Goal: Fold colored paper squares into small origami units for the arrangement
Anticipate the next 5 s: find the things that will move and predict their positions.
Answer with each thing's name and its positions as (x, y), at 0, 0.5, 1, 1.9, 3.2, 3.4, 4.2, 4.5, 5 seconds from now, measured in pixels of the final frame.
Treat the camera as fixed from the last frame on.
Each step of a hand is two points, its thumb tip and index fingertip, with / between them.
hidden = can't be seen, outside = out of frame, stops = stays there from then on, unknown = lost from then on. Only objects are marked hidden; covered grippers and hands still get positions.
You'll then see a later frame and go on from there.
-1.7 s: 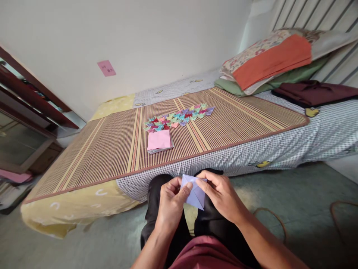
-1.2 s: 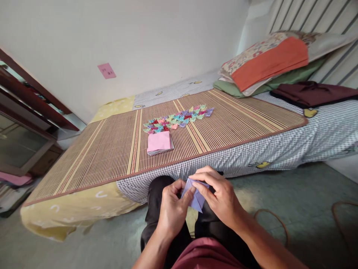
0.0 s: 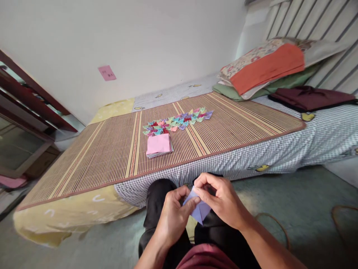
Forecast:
lavender origami paper: (198, 205) (198, 208) (196, 200) (197, 196) (199, 197) (200, 197) (198, 199) (200, 199) (194, 199)
left hand: (203, 194)/(193, 208) (202, 196)/(195, 208) (197, 193)/(190, 202) (190, 187)/(192, 198) (192, 194)/(185, 194) (190, 191)/(187, 194) (197, 193)/(196, 198) (202, 191)/(196, 197) (193, 187)/(185, 198)
right hand: (195, 186)/(198, 193) (192, 190)/(193, 192) (196, 183)/(201, 191) (201, 178)/(205, 188) (196, 181)/(195, 189) (196, 178)/(198, 186) (193, 180)/(196, 187) (195, 178)/(197, 189) (194, 180)/(196, 192)

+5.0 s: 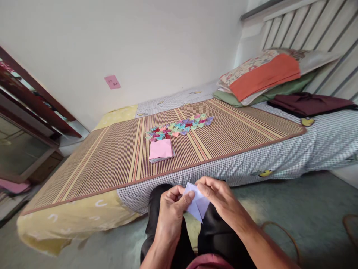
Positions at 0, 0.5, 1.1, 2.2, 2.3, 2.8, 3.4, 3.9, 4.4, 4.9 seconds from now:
lavender origami paper: (197, 203) (200, 205) (202, 203) (194, 180) (196, 180) (200, 180) (197, 188) (194, 188) stops
left hand: (196, 190)/(188, 202) (198, 195)/(187, 204) (200, 198)/(189, 209) (193, 185)/(191, 192) (196, 186)/(194, 192) (206, 191)/(201, 189) (200, 193)/(194, 194) (198, 190)/(195, 192) stops
right hand: (197, 184)/(199, 196) (197, 190)/(211, 202) (198, 195)/(209, 204) (197, 191)/(196, 189) (196, 186)/(197, 189) (200, 185)/(202, 190) (201, 191)/(210, 199) (200, 191)/(205, 196) (202, 187)/(206, 196) (198, 185)/(203, 196)

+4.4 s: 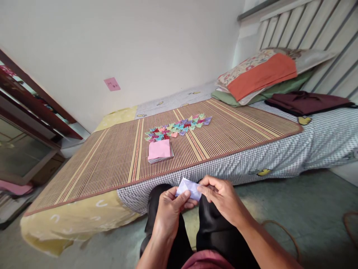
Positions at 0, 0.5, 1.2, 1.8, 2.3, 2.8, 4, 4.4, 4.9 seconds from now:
lavender origami paper: (189, 189) (188, 187) (195, 193) (192, 193) (189, 191) (189, 188) (189, 190) (189, 191) (190, 194)
left hand: (194, 190)/(192, 193) (193, 189)/(191, 192) (202, 195)/(199, 203) (195, 193)/(194, 203) (189, 194)/(191, 200) (188, 193)/(189, 199) (187, 191)/(185, 198) (188, 190)/(186, 198) (193, 191)/(189, 188)
right hand: (197, 186)/(202, 195) (193, 185)/(199, 195) (196, 187)/(202, 194) (197, 189)/(202, 198) (194, 189)/(197, 198) (196, 187)/(200, 199) (196, 188)/(201, 199) (196, 187)/(202, 199) (198, 190)/(205, 202)

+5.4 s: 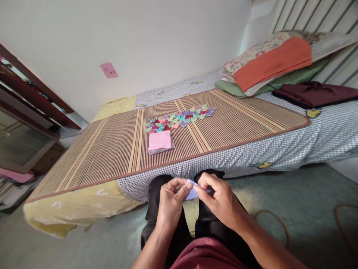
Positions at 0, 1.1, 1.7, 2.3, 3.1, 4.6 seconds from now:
lavender origami paper: (192, 190) (192, 190) (195, 191) (198, 191) (190, 182) (194, 185)
left hand: (195, 183)/(193, 187) (188, 178)/(185, 188) (192, 179)/(189, 189) (196, 183)/(191, 190) (185, 177)/(182, 184) (190, 178)/(187, 185)
right hand: (197, 184)/(206, 194) (200, 179)/(200, 179) (193, 184)/(203, 192) (201, 173)/(210, 190) (188, 192)/(194, 200) (203, 172)/(203, 182)

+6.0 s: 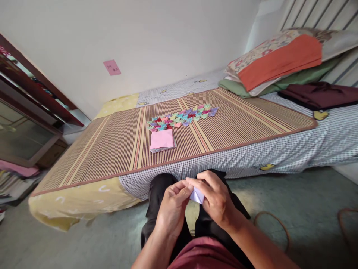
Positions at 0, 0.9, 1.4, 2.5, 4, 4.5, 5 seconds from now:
lavender origami paper: (196, 195) (195, 188) (195, 190) (195, 190) (189, 174) (189, 176) (192, 183)
left hand: (197, 184)/(198, 190) (193, 179)/(192, 184) (192, 181)/(192, 186) (191, 179)/(189, 186) (185, 168)/(184, 177) (184, 168)/(184, 176) (185, 174)/(186, 184)
right hand: (200, 184)/(184, 178) (198, 179)/(197, 183) (197, 181)/(194, 183) (194, 179)/(195, 187) (190, 168)/(192, 177) (190, 168)/(192, 179) (192, 171)/(195, 182)

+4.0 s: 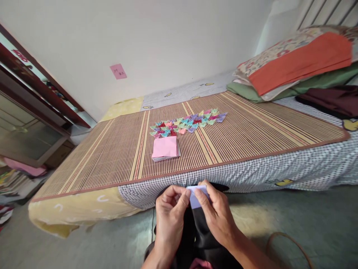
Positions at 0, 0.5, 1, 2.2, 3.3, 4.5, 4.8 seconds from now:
lavender origami paper: (196, 197) (195, 199) (199, 209) (194, 215) (197, 217) (205, 218) (202, 213)
left hand: (191, 189)/(189, 199) (190, 189)/(189, 197) (191, 195)/(191, 208) (189, 200)/(184, 213) (206, 213)/(195, 223) (199, 218)/(203, 212) (199, 218)/(200, 212)
right hand: (196, 188)/(199, 199) (196, 188)/(199, 202) (199, 193)/(203, 207) (191, 216)/(198, 217) (194, 200)/(198, 212) (201, 197)/(203, 205) (203, 200)/(199, 193)

